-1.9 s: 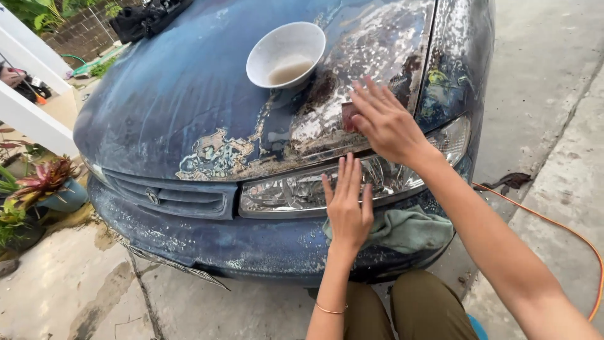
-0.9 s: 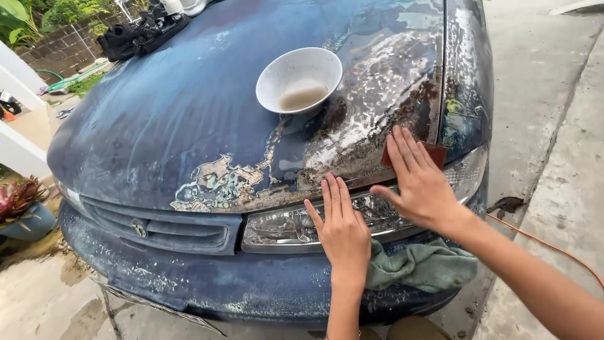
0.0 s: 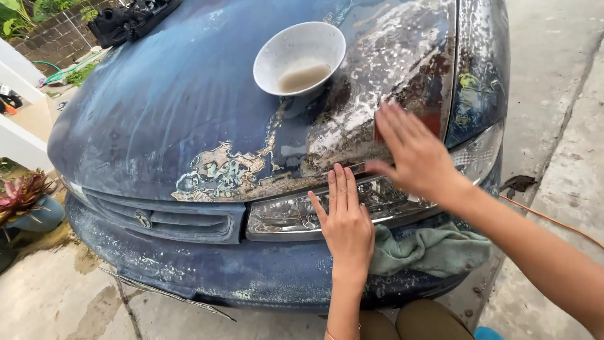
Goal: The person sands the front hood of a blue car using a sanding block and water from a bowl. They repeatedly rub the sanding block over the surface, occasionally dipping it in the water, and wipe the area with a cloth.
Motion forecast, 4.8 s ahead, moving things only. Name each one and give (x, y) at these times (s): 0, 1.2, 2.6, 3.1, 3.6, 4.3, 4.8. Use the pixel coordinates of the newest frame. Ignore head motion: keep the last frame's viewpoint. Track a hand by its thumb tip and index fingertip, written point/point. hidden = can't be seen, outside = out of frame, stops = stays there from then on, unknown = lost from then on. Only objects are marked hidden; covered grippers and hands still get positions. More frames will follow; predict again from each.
reddish-brown sandpaper: (410, 126) (393, 139) (395, 121) (386, 157) (364, 33) (300, 82) (287, 81)
left hand: (352, 202)/(348, 168) (354, 206)/(347, 174) (343, 226)/(349, 176) (349, 221)/(349, 178) (333, 184)/(321, 149) (312, 131)/(294, 95) (312, 136)/(298, 97)
right hand: (363, 173)/(373, 114) (346, 183)/(355, 132) (333, 168)/(347, 125) (382, 179)/(369, 156) (353, 41)/(359, 9) (298, 75)/(297, 82) (286, 76)/(289, 77)

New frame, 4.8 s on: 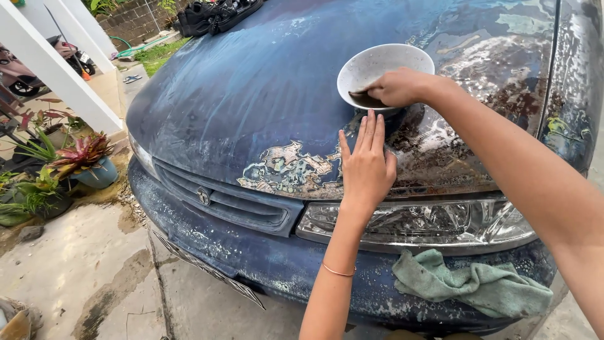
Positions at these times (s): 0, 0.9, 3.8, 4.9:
reddish-brown sandpaper: (370, 98) (441, 173) (477, 156) (477, 156)
green cloth: (470, 283) (470, 283) outside (473, 273)
left hand: (386, 154)/(382, 116) (403, 194)/(396, 156) (477, 204)/(486, 173) (434, 310)/(436, 276)
right hand: (369, 93)/(368, 94) (413, 208)/(410, 165) outside (487, 333)/(460, 278)

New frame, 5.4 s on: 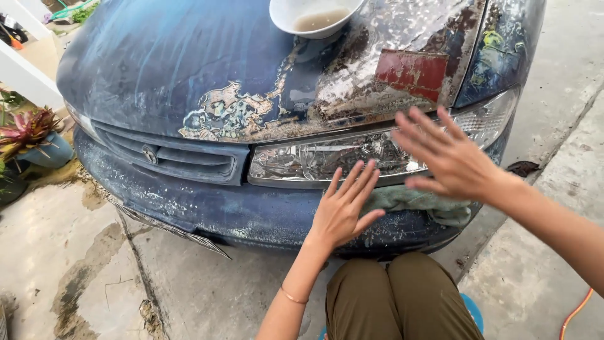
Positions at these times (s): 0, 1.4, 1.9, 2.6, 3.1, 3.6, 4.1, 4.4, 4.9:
reddish-brown sandpaper: (412, 74) (405, 70) (402, 80) (398, 95) (393, 91) (374, 88) (374, 69) (381, 87) (395, 64)
left hand: (388, 212)/(380, 170) (362, 132)/(350, 103) (363, 131)/(352, 102) (362, 131)/(350, 101) (351, 140)/(351, 115) (348, 144)/(347, 119) (355, 143)/(352, 121) (356, 145)/(353, 123) (351, 146)/(350, 126)
right hand: (405, 185)/(393, 132) (373, 124)/(370, 91) (376, 132)/(382, 83) (383, 152)/(390, 90) (368, 141)/(373, 82) (362, 140)/(365, 87) (361, 110)/(367, 65) (374, 126)/(372, 89) (362, 106)/(385, 58)

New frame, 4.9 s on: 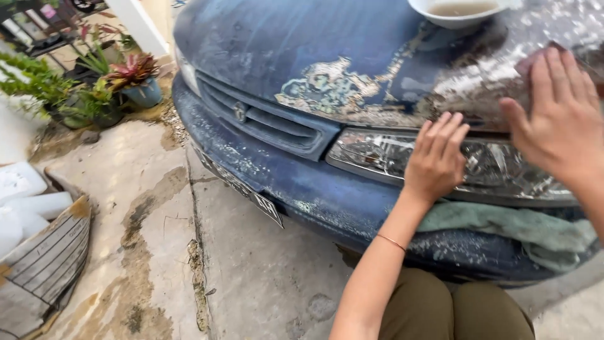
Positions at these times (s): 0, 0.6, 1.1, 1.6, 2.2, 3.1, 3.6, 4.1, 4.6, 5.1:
reddish-brown sandpaper: (545, 68) (525, 113) (519, 104) (588, 77) (561, 110) (583, 78) (582, 60) (573, 59) (536, 77) (526, 96)
left hand: (458, 148)/(466, 126) (456, 143)/(453, 125) (431, 133)/(425, 117) (446, 109)/(468, 97) (448, 116)/(463, 103) (458, 123)/(472, 112) stops
right hand: (495, 106)/(538, 60) (459, 164)/(496, 98) (458, 148)/(493, 92) (525, 118)/(564, 73) (489, 155)/(537, 103) (528, 113)/(565, 68) (518, 90)/(552, 52) (514, 97)/(546, 52) (465, 132)/(504, 80) (458, 139)/(497, 91)

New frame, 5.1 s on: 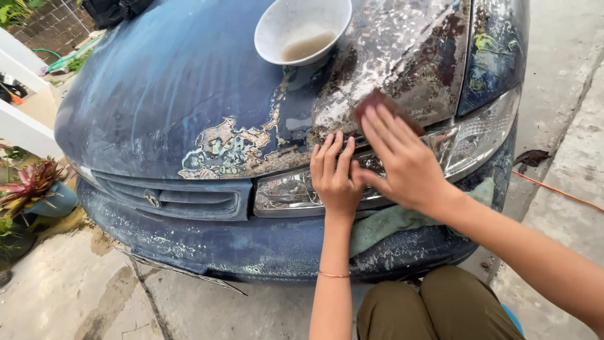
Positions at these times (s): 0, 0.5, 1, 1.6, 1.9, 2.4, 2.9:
reddish-brown sandpaper: (385, 115) (386, 117) (395, 95) (397, 82) (387, 112) (390, 130) (397, 101)
right hand: (351, 170)/(362, 116) (363, 172)/(370, 119) (369, 144)/(376, 96) (360, 127)/(370, 88) (358, 156)/(368, 104) (353, 179)/(352, 121) (356, 136)/(364, 85)

